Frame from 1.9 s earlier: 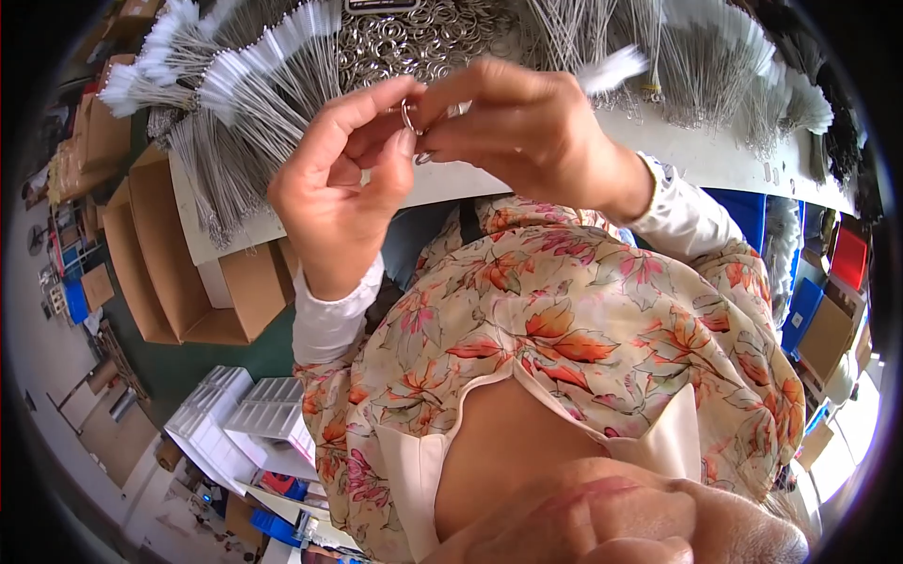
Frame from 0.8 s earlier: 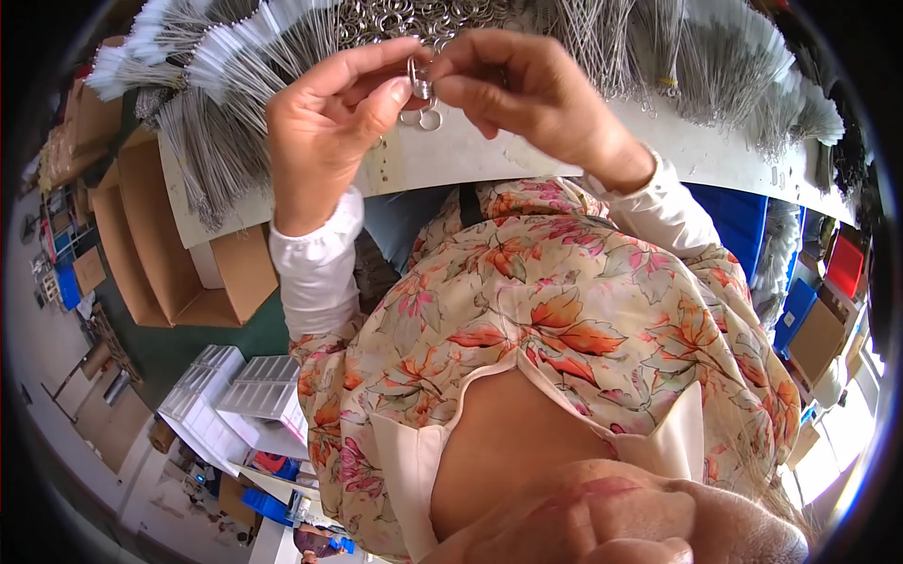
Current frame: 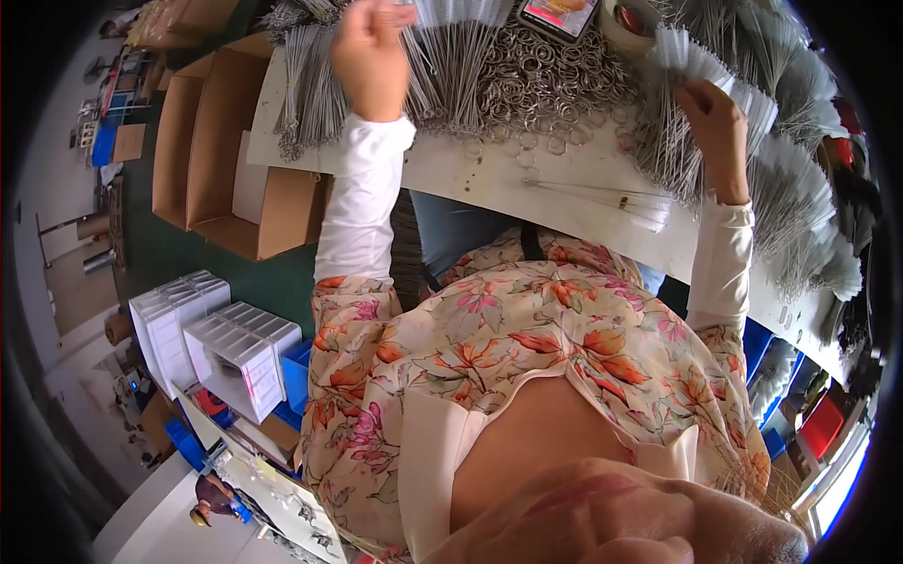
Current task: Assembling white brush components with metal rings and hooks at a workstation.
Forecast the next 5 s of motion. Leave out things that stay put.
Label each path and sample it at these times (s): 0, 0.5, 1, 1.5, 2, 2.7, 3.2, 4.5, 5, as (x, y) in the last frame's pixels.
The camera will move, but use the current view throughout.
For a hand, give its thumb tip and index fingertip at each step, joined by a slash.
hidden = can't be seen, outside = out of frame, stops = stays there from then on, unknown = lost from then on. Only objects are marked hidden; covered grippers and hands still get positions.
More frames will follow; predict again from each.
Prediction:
bunch of white wire brushes: hidden (292, 67) (276, 69) (274, 56) (241, 39) (288, 77) (596, 93) (628, 245) (682, 253)
left hand: (386, 4)/outside (302, 93)/(294, 96) (290, 94)/(283, 97) (278, 82)/(270, 87) (255, 58)/(261, 55) (293, 93)/(317, 87) (614, 134)/(625, 103) (630, 259)/(633, 229) (523, 180)/(510, 177)
right hand: (680, 92)/(688, 87) (751, 98)/(741, 94) (780, 178)/(776, 183) (770, 170)/(772, 179) (855, 271)/(855, 268) (827, 248)/(828, 257) (677, 102)/(653, 84) (630, 239)/(616, 254) (645, 230)/(639, 222)

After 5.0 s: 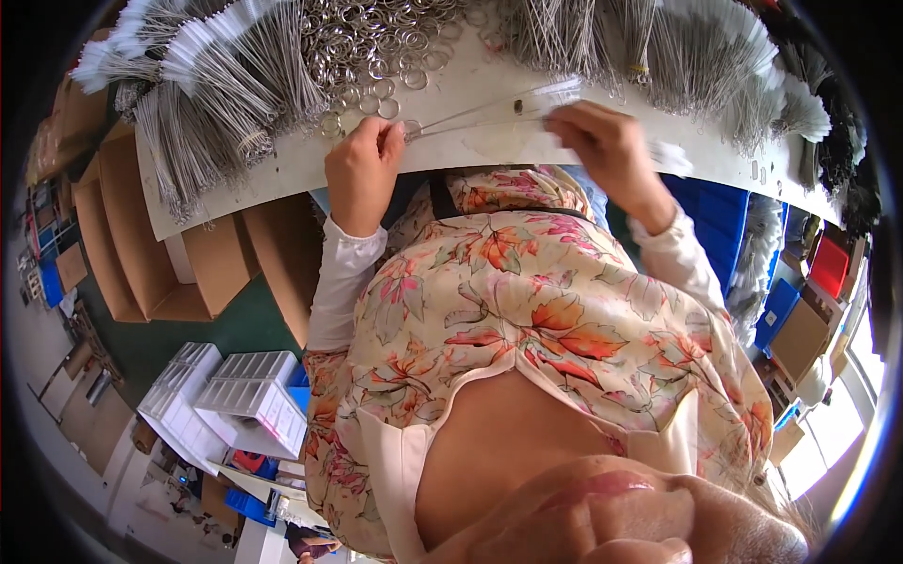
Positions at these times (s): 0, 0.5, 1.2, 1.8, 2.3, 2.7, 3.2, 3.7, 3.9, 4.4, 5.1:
metal ring: (409, 131) (386, 141) (340, 165) (313, 129) (291, 110) (276, 115) (287, 89) (285, 10) outside (240, 25) (256, 154)
set of white wire brushes: (501, 107) (459, 120) (442, 135) (371, 125) (381, 104) (365, 96) (354, 67) (351, 46) (329, 51) (335, 82) (250, 202)
bunch of white wire brushes: (614, 141) (540, 125) (464, 144) (335, 105) hidden hidden hidden hidden hidden hidden hidden
left hand: (403, 128)/(390, 131) (371, 137)/(381, 107) (327, 165)/(339, 149) (314, 140)/(285, 104) (285, 119)/(276, 79) (276, 127)/(263, 83) (278, 98)/(273, 64) (239, 19)/outside (274, 7)/outside (187, 36)/outside (257, 211)/(242, 184)
right hand: (560, 129)/(549, 122) (457, 136)/(452, 133) (419, 163)/(417, 154) (335, 97)/(329, 109) (338, 86)/(329, 79) outside (333, 98)/(318, 82) (321, 14)/(316, 5) (331, 4)/(324, 1) (294, 64)/(288, 34) (237, 115)/(243, 136)

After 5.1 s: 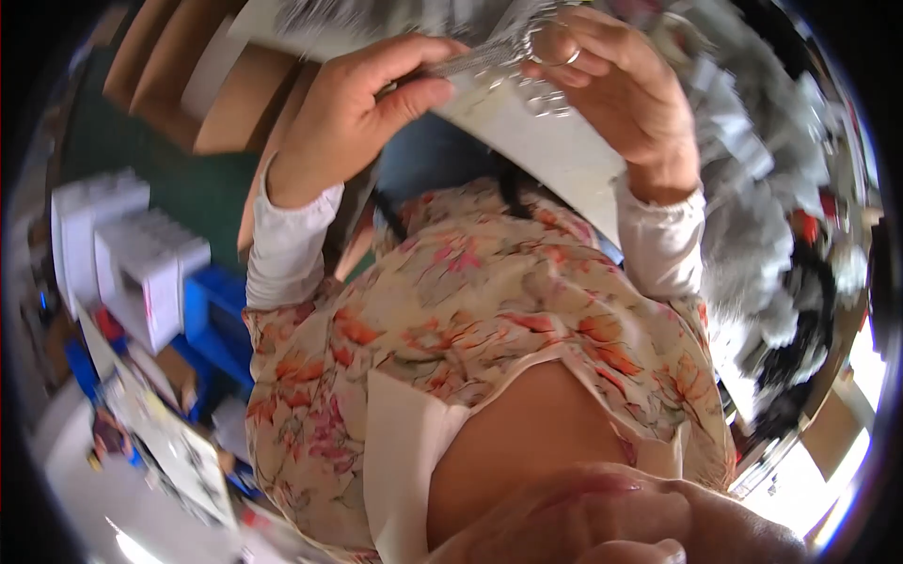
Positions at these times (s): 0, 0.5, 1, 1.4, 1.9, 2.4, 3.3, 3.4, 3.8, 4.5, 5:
set of white wire brushes: (437, 68) (301, 242) hidden hidden hidden hidden hidden hidden hidden hidden hidden
left hand: (446, 81)/(454, 49) (286, 227)/(282, 223) (201, 180)/(201, 166) outside outside outside outside outside unknown
right hand: (590, 29)/(557, 36) (523, 66)/(502, 73) (624, 47)/(601, 41) (803, 100)/(786, 82) (724, 20)/(720, 21) (699, 7)/(705, 12) (787, 126)/(787, 129) (779, 122)/(778, 123) (761, 62)/(762, 67) (854, 169)/(849, 163) (807, 194)/(806, 194)

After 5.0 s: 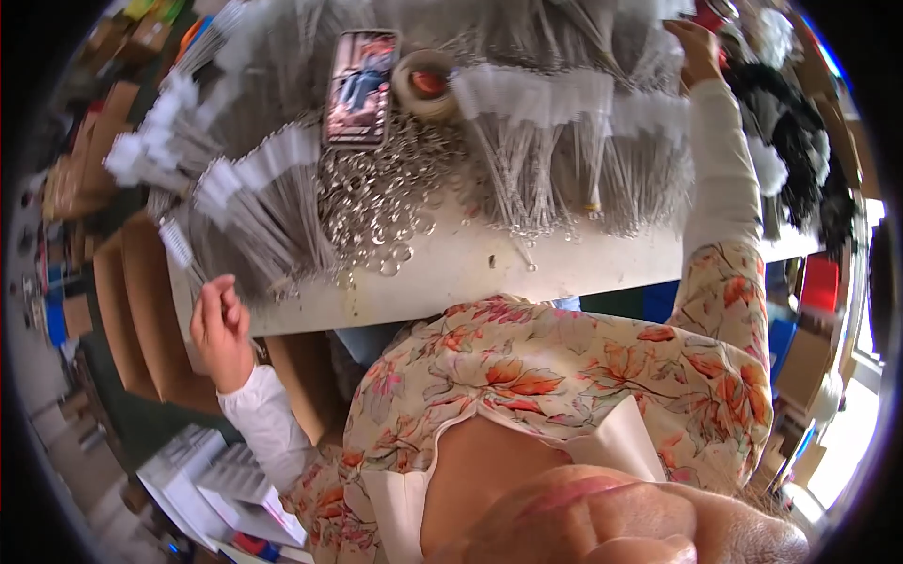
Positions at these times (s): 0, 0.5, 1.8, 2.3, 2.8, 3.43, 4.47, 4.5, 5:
set of white wire brushes: (192, 268) (381, 161) (501, 285) (550, 260) (432, 242) (425, 248) (404, 251) stops
metal ring: hidden hidden hidden hidden (392, 225) (391, 254) (388, 255) stops
left hand: (204, 287)/(228, 279) (397, 224)/(384, 190) (441, 316)/(430, 301) (415, 238)/(408, 233) (388, 236)/(396, 231) (385, 290)/(379, 263) (378, 286)/(372, 265) stops
right hand: (666, 20)/(666, 19) (394, 206)/(371, 200) (487, 307)/(486, 308) (497, 266)/(493, 265) (409, 275)/(403, 263) (416, 298)/(405, 289) (396, 279)/(397, 280) (398, 281)/(400, 284) (394, 285)/(389, 282)

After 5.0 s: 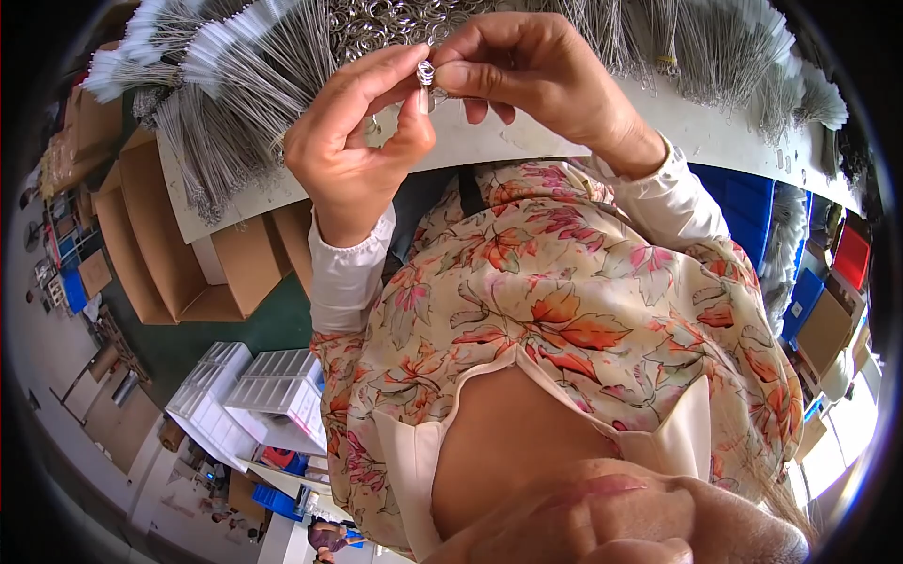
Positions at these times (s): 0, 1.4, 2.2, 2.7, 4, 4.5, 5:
set of white wire brushes: (443, 79) (533, 110) (533, 110) (533, 110) (533, 110) (533, 110) hidden
metal ring: (425, 85) (438, 126) (438, 126) (438, 126) (438, 126) hidden hidden
bunch of white wire brushes: hidden (209, 31) (175, 146) (136, 156) (280, 112) outside (533, 62)
left hand: (414, 88)/(413, 49) (244, 44)/(249, 45) (189, 159)/(190, 165) (156, 170)/(156, 161) (297, 108)/(324, 98) (489, 35)/outside (525, 74)/(527, 34)
right hand: (446, 76)/(437, 78) outside (721, 15)/(723, 24) unknown

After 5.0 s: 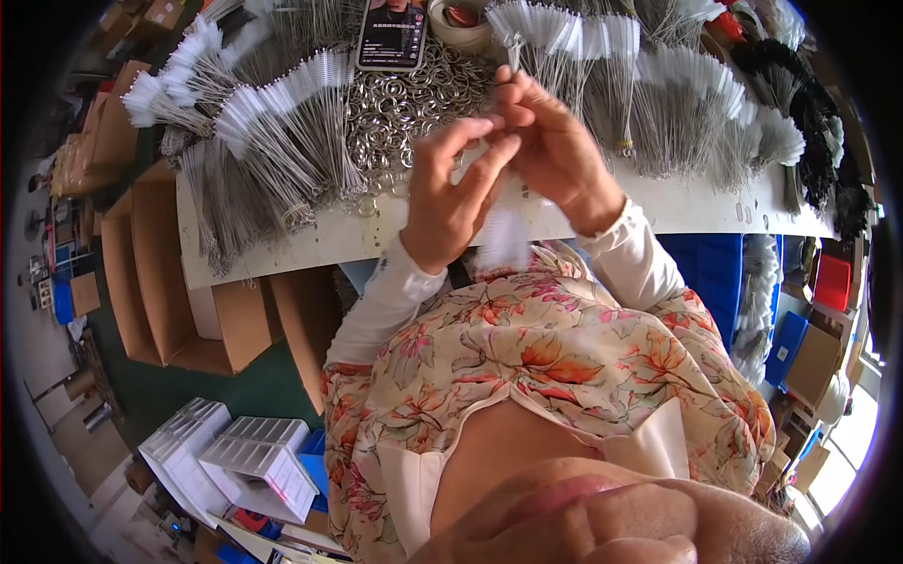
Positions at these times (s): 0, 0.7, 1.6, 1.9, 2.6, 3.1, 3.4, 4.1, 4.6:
set of white wire brushes: hidden hidden (469, 198) (480, 196) (453, 229) (461, 230) (458, 225) (450, 218) (465, 208)
metal ring: hidden hidden (425, 195) (435, 194) (419, 245) (413, 265) (404, 261) (386, 221) (402, 190)
bunch of white wire brushes: (508, 162) (535, 235) (468, 184) (474, 168) (501, 194) (504, 191) (506, 188) (462, 224) (471, 204)
left hand: (502, 172)/(503, 140) (504, 225)/(497, 195) (417, 197)/(428, 177) (426, 197)/(438, 176) (382, 208)/(383, 190) (422, 272)/(404, 267) (407, 270)/(402, 269) (376, 221)/(386, 209) (396, 200)/(405, 173)
right hand: (526, 74)/(501, 73) (539, 226)/(539, 231) (465, 185)/(459, 186) (471, 166)/(464, 176) (452, 190)/(453, 183) (455, 183)/(456, 180) (453, 181)/(455, 179) (447, 228)/(440, 227) (458, 198)/(451, 205)

